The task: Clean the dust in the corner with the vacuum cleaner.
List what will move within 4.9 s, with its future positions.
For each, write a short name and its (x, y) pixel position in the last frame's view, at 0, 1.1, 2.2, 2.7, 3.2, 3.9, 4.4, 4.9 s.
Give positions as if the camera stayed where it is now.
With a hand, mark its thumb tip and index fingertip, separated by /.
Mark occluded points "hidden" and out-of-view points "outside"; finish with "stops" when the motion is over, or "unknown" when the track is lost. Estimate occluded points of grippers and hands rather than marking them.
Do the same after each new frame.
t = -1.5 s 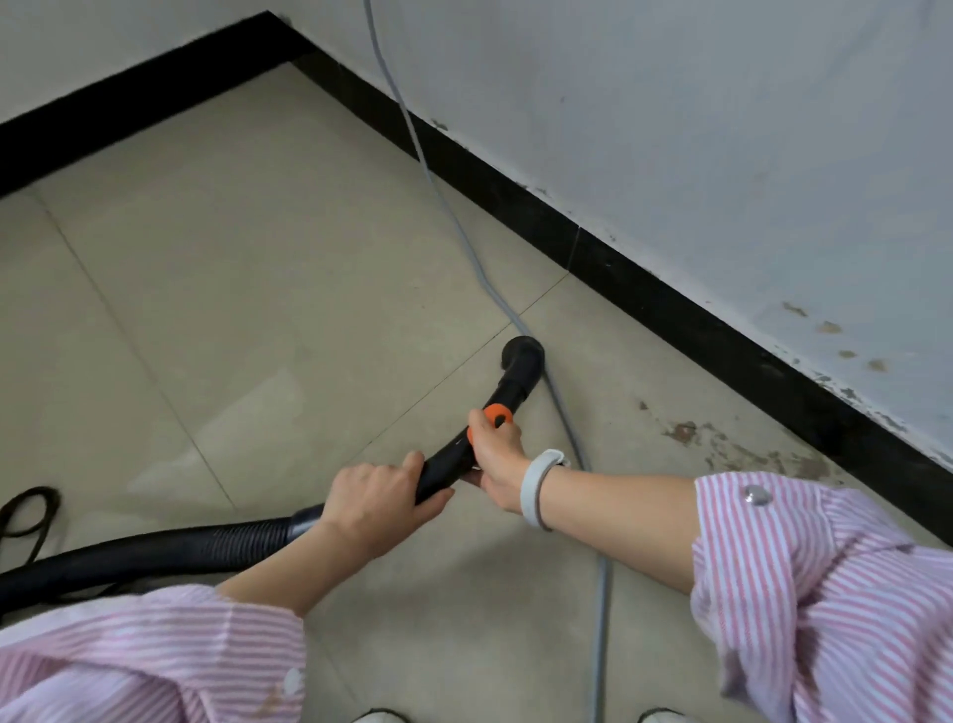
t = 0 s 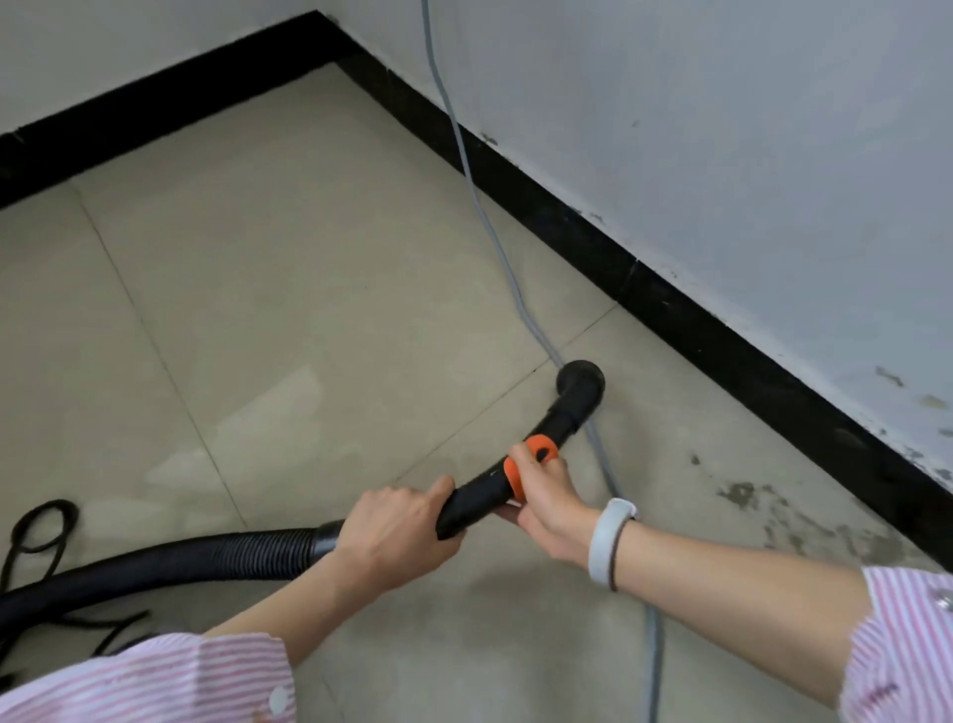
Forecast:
black vacuum hose wand with orange collar and brush nozzle: (503, 480) (588, 460) (572, 514) (581, 554) (679, 527) (778, 567) (740, 539) (829, 628)
left hand: (461, 517)/(440, 494) (561, 509)/(532, 490) (532, 582)/(511, 576) (533, 617)/(510, 610) (614, 613)/(586, 592) (714, 646)/(681, 620) (674, 612)/(642, 588) (746, 685)/(702, 634)
right hand: (502, 452)/(511, 453) (592, 431)/(591, 444) (558, 486)/(561, 500) (569, 518)/(573, 535) (678, 481)/(677, 499) (780, 525)/(774, 537) (748, 501)/(740, 508) (847, 582)/(829, 593)

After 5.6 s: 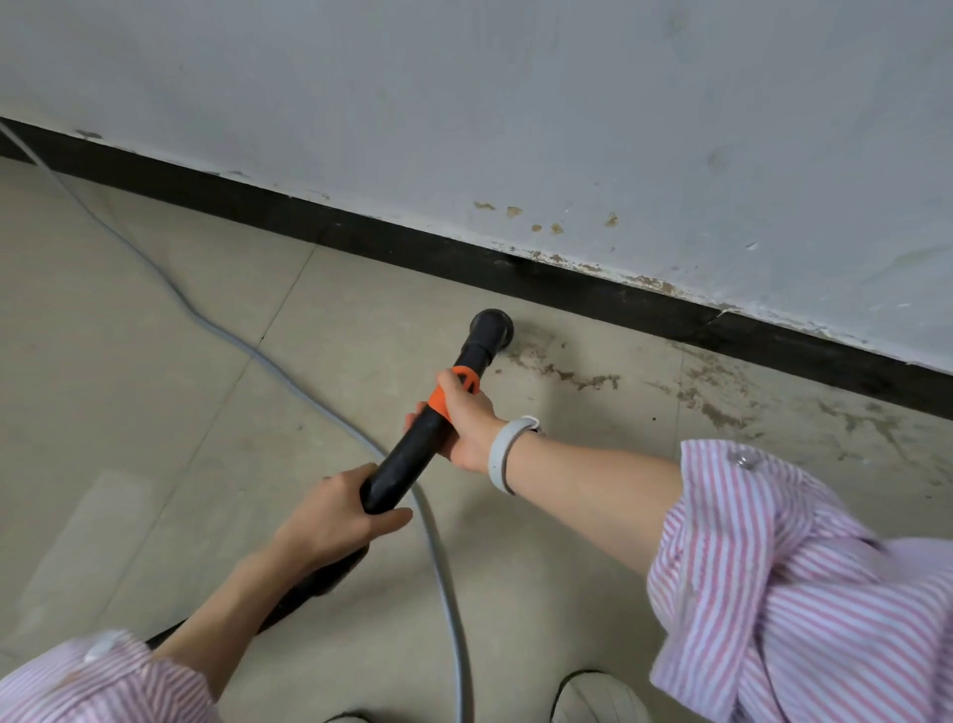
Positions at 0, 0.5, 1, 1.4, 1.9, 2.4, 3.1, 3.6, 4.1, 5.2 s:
black vacuum hose wand with orange collar and brush nozzle: (436, 416) (518, 428) (487, 387) (507, 425) (403, 462) (488, 446) (400, 511) (481, 482) (538, 436) (797, 417)
left hand: (409, 510)/(386, 501) (476, 512)/(466, 496) (449, 446)/(431, 435) (458, 494)/(447, 480) (362, 556)/(347, 543) (455, 512)/(420, 503) (348, 608)/(342, 594) (437, 552)/(424, 541) (493, 514)/(477, 505) (749, 533)/(668, 514)
right hand: (428, 382)/(431, 393) (510, 395)/(512, 407) (480, 349)/(486, 365) (503, 387)/(503, 402) (401, 423)/(405, 437) (482, 405)/(483, 420) (391, 476)/(396, 488) (484, 442)/(480, 460) (534, 385)/(535, 408) (772, 309)/(761, 359)

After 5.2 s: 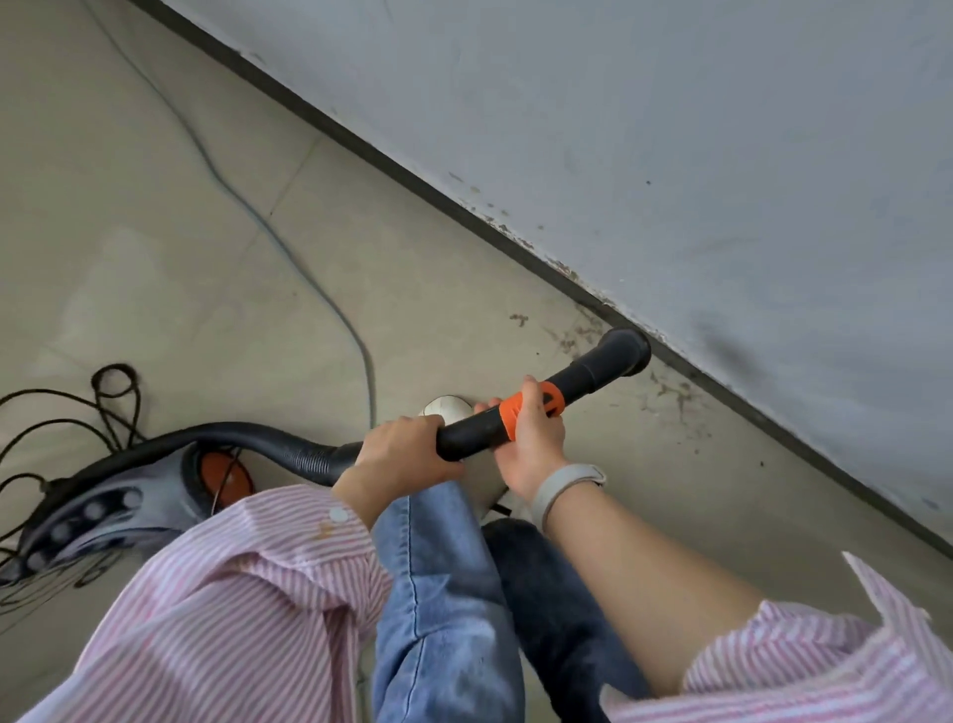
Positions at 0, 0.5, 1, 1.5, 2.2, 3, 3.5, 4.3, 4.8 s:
black vacuum hose wand with orange collar and brush nozzle: (500, 423) (573, 472) (611, 501) (535, 386) (522, 374) (567, 400) (611, 420) (665, 450) (639, 433)
left hand: (455, 458)/(440, 441) (531, 502)/(512, 493) (585, 530)/(562, 525) (529, 418)/(503, 423) (519, 406)/(497, 413) (555, 428)/(531, 426) (592, 442)/(571, 432) (644, 465)/(626, 446) (621, 451)/(601, 429)
right hand: (512, 379)/(508, 393) (580, 436)/(570, 444) (615, 473)/(608, 476) (533, 363)/(531, 375) (521, 354)/(518, 351) (572, 382)/(569, 379) (620, 405)/(612, 405) (673, 433)/(666, 437) (648, 414)/(641, 421)

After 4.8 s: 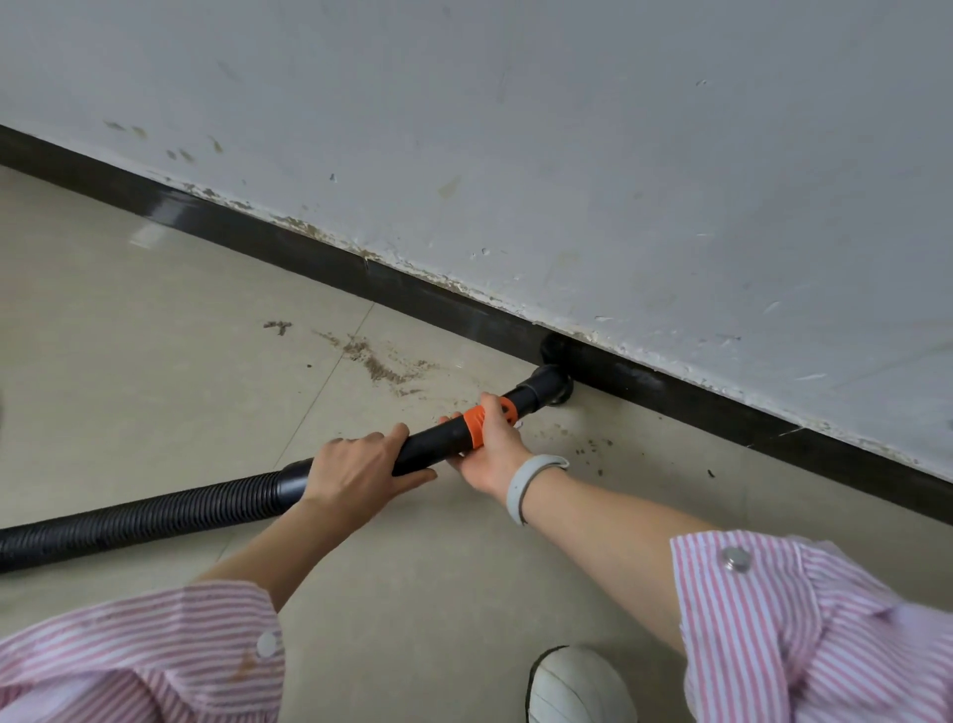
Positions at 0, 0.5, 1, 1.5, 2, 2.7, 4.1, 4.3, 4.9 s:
black vacuum hose wand with orange collar and brush nozzle: (463, 431) (327, 403) (188, 424) (231, 415) (273, 438) (191, 446) (245, 373) (264, 392) (344, 446)
left hand: (436, 463)/(398, 436) (305, 450)/(249, 453) (184, 483)/(126, 513) (219, 468)/(164, 489) (246, 506)/(215, 518) (190, 503)/(162, 526) (250, 414)/(234, 435) (265, 447)/(246, 459) (311, 514)/(287, 514)
right hand: (468, 395)/(466, 414) (325, 366)/(329, 380) (171, 393)/(183, 409) (223, 380)/(230, 395) (265, 401)/(272, 420) (171, 409)/(185, 425) (220, 345)/(240, 365) (244, 372)/(254, 387) (327, 428)/(333, 441)

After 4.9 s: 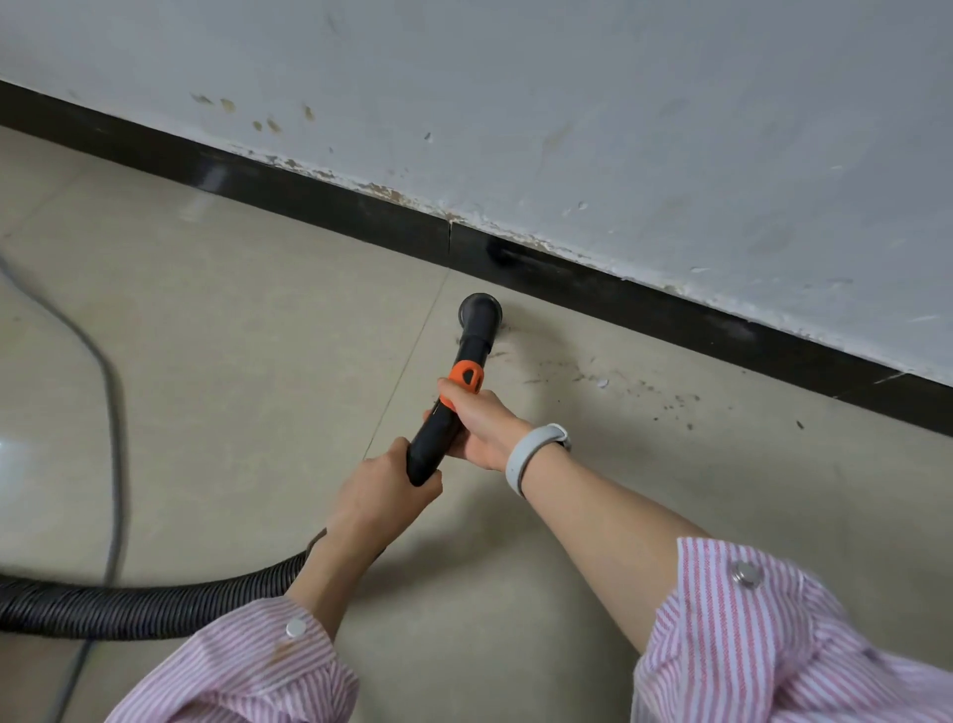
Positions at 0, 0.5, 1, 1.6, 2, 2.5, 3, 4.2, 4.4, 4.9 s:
black vacuum hose wand with orange collar and brush nozzle: (451, 405) (513, 426) (586, 442) (718, 471) (792, 494) (829, 509) (739, 449) (437, 448) (405, 457) (398, 479)
left hand: (428, 470)/(406, 471) (481, 482)/(463, 479) (551, 491)/(531, 486) (683, 516)/(660, 506) (753, 533)/(728, 520) (788, 542)/(762, 527) (709, 484)/(677, 471) (433, 512)/(406, 533) (414, 525)/(388, 548) (408, 546)/(384, 564)
right hand: (432, 389)/(438, 402) (496, 404)/(496, 420) (569, 418)/(569, 434) (701, 445)/(700, 463) (774, 463)/(771, 482) (815, 480)/(808, 498) (729, 424)/(724, 439) (414, 429)/(419, 434) (381, 438)/(395, 444) (372, 461)/(384, 464)

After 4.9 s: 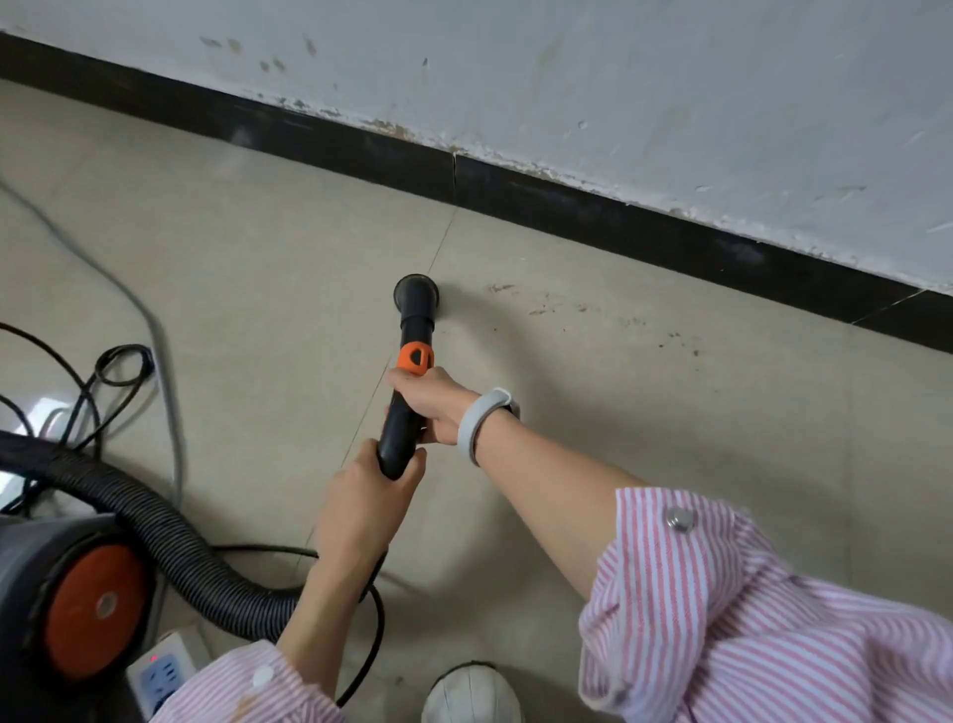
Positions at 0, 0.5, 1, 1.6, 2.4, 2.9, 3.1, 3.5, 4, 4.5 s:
black vacuum hose wand with orange collar and brush nozzle: (408, 394) (427, 442) (487, 377) (653, 407) (638, 450) (491, 435) (464, 424) (488, 450) (571, 461) (751, 533)
left hand: (416, 448)/(396, 464) (427, 506)/(396, 520) (483, 434)/(461, 440) (634, 460)/(607, 456) (617, 500)/(584, 494) (489, 495)/(457, 505) (467, 486)/(437, 502) (484, 516)/(450, 519) (555, 525)/(526, 521) (724, 583)/(691, 560)
right hand: (384, 378)/(397, 386) (411, 426)/(424, 431) (470, 358)/(481, 370) (629, 381)/(625, 395) (626, 423)/(618, 434) (477, 413)/(482, 422) (446, 402)/(458, 412) (471, 426)/(473, 438) (556, 435)/(558, 448) (732, 503)/(722, 516)

